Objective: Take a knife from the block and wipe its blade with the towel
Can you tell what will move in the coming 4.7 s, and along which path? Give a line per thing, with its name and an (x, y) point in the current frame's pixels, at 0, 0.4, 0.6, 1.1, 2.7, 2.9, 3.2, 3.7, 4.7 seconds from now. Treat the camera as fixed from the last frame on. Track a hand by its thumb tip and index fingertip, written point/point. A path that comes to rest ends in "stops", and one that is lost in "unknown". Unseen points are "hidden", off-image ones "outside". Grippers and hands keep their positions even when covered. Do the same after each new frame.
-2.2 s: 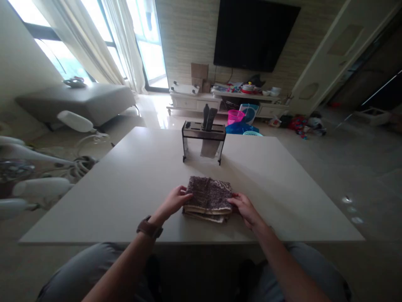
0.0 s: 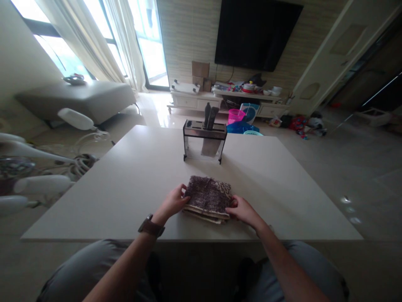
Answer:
brown patterned towel: (208, 197) (208, 197) (208, 198) (208, 198) (231, 191) (239, 187) (245, 185) (245, 185) (227, 185)
black-handled sharpening steel: (207, 124) (207, 124) (207, 124) (207, 124) (207, 124) (207, 124) (207, 123) (208, 82) (210, 184)
left hand: (189, 197)/(189, 192) (189, 198)/(189, 192) (189, 197)/(189, 192) (189, 198)/(188, 192) (197, 139)/(196, 131) (206, 119)/(206, 104) (210, 116)/(212, 109) (209, 16)/(204, 5) (178, 148)/(177, 150)
right hand: (226, 210)/(227, 204) (226, 210)/(227, 204) (225, 210)/(227, 204) (226, 210)/(227, 204) (238, 187)/(231, 185) (248, 184)/(241, 180) (255, 183)/(247, 177) (257, 183)/(248, 175) (243, 179)/(229, 179)

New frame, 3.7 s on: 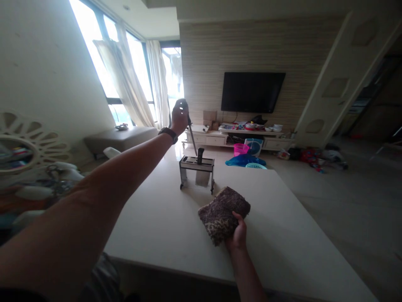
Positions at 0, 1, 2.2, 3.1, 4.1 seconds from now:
brown patterned towel: (224, 214) (200, 210) hidden (226, 182) (233, 182)
black-handled sharpening steel: (192, 134) (188, 209) (197, 199) (199, 198) (198, 201)
left hand: (189, 106)/(187, 102) (167, 178)/(166, 179) (178, 209)/(183, 207) (185, 202)/(180, 213) (183, 209)/(182, 214)
right hand: (232, 212)/(229, 205) (211, 205)/(202, 205) unknown

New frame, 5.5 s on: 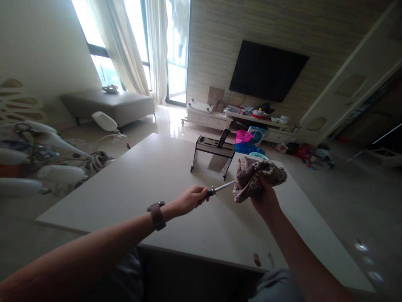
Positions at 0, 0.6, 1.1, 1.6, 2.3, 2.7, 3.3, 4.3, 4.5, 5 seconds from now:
brown patterned towel: (257, 176) (230, 185) (244, 180) (244, 180) (243, 179) (258, 177) (234, 184) (272, 175) (261, 176) (234, 185)
black-handled sharpening steel: (221, 187) (227, 185) (222, 192) (224, 188) (222, 191) (224, 188) (231, 187) (216, 170) (219, 170) (229, 189)
left hand: (211, 188)/(207, 202) (219, 195)/(211, 205) (218, 190)/(213, 204) (216, 190)/(212, 203) (218, 189)/(213, 203) (215, 193)/(211, 202) (220, 197)/(217, 200) (207, 181)/(205, 191) (209, 181)/(207, 191) (219, 194)/(213, 206)
right hand: (254, 176)/(252, 172) (223, 189)/(228, 182) (241, 179)/(245, 173) unknown

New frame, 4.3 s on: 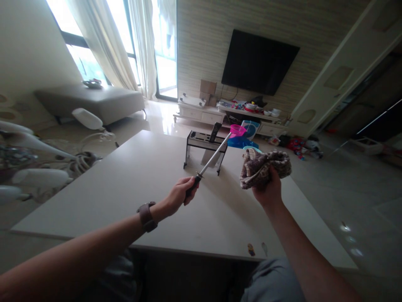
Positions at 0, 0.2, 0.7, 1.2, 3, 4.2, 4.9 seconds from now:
brown patterned towel: (264, 167) (252, 169) (226, 180) (235, 176) (246, 167) (260, 167) (222, 180)
black-handled sharpening steel: (207, 165) (209, 165) (220, 184) (219, 176) (222, 185) (219, 188) (216, 185)
left hand: (198, 177)/(196, 187) (199, 177)/(198, 188) (210, 189)/(205, 201) (207, 184)/(205, 197) (214, 192)/(211, 203) (208, 191)/(205, 205) (212, 188)/(206, 201)
right hand: (268, 164)/(262, 160) (257, 167)/(252, 164) (230, 182)/(227, 178) (247, 167)/(233, 169) (244, 167)/(244, 162) (258, 165)/(257, 160) (220, 180)/(222, 175)

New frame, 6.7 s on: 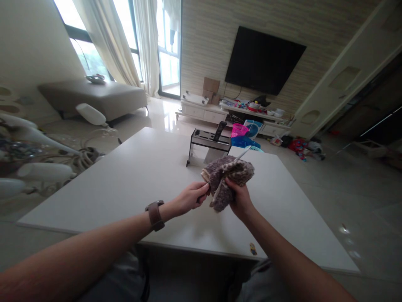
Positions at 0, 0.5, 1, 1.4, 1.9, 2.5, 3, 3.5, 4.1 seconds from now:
brown patterned towel: (227, 178) (226, 177) (227, 178) (228, 178) (222, 179) (249, 169) (252, 170) (251, 169) (224, 179)
black-handled sharpening steel: (218, 177) (221, 181) (224, 185) (222, 179) (220, 185) (220, 185) (219, 185) (219, 185) (221, 181)
left hand: (213, 185)/(207, 195) (216, 189)/(209, 199) (214, 191)/(208, 203) (214, 188)/(210, 201) (214, 197)/(211, 200) (211, 197)/(209, 200) (211, 192)/(207, 198) (210, 189)/(208, 199) (215, 185)/(207, 198)

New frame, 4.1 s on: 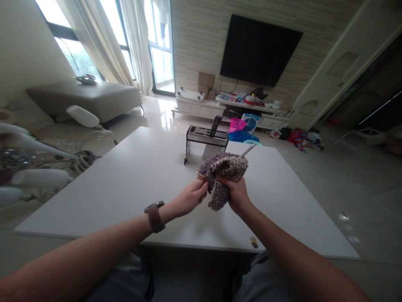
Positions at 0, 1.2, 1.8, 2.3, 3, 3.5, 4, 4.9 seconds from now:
brown patterned towel: (222, 174) hidden (228, 174) (228, 172) (241, 168) (229, 172) (257, 162) (245, 164)

